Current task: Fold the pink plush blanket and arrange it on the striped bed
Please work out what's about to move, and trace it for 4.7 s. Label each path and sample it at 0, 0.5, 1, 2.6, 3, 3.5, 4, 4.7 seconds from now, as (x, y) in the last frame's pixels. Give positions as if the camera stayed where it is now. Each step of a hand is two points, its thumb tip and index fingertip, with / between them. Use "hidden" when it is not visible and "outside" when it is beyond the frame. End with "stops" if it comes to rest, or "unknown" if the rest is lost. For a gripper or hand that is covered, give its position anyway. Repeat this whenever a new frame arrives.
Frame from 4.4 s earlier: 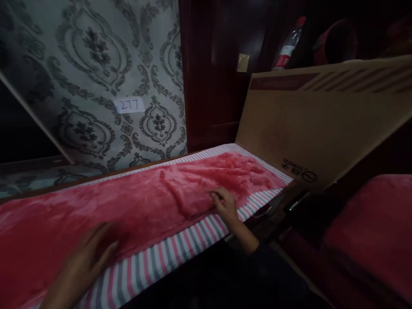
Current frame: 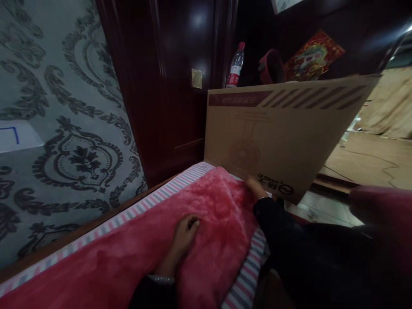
pink plush blanket: (138, 253) (134, 255) (130, 257) (134, 253) (134, 251) (139, 249) (141, 246) (142, 242)
left hand: (200, 222)/(201, 220) (182, 225)/(180, 210) (183, 232)/(172, 210) (199, 221)/(204, 212) (200, 221)/(204, 212) (201, 220)/(203, 213) (204, 223)/(206, 214) (204, 223)/(206, 213)

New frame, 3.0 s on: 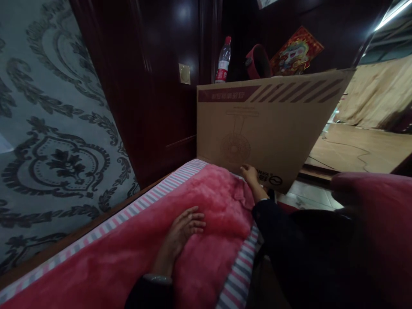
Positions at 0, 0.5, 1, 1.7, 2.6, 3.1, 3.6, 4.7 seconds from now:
pink plush blanket: (129, 256) (134, 253) (135, 249) (136, 246) (184, 229) (199, 221) (194, 226) (204, 221)
left hand: (194, 218)/(198, 209) (195, 217)/(197, 210) (198, 220)/(201, 211) (198, 220)/(200, 210) (203, 171)/(201, 173) (202, 158)/(202, 158) unknown
right hand: (239, 166)/(239, 164) (231, 193)/(230, 184) (254, 180)/(253, 174) (251, 179)/(250, 179) (234, 193)/(236, 184) (234, 193)/(236, 184) (234, 194)/(237, 185) (234, 191)/(242, 183)

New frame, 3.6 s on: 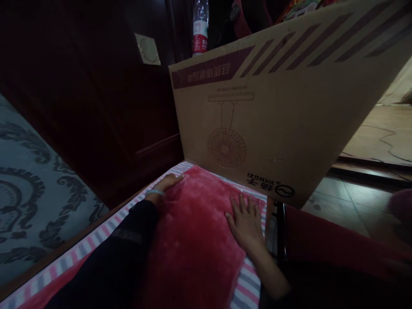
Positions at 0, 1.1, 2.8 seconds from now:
pink plush blanket: (169, 268) (185, 258) hidden
right hand: (227, 214)/(231, 198) (227, 210)/(237, 196) (247, 242)/(252, 227)

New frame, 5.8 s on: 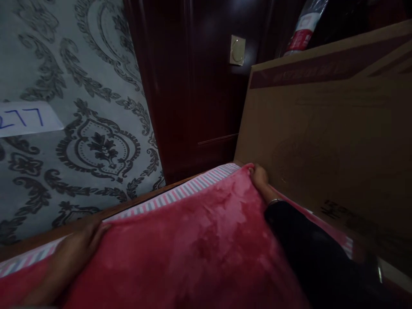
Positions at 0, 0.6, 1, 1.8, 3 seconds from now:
pink plush blanket: (171, 262) (162, 264) (153, 282) outside outside
left hand: (108, 225)/(105, 229) (116, 225)/(115, 229) unknown
right hand: (249, 168)/(249, 168) (246, 175)/(248, 169) (264, 196)/(266, 186) (252, 279)/(246, 248) unknown

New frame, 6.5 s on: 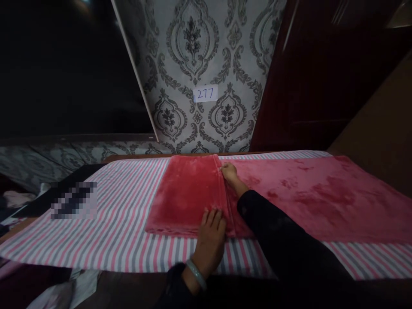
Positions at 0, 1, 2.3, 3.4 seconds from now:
left hand: (215, 228)/(226, 218) (203, 221)/(193, 201) (201, 215)/(197, 193) (180, 163)/(179, 161)
right hand: (219, 167)/(219, 167) (206, 186)/(211, 174) (199, 183)/(204, 170) (208, 163)/(205, 154)

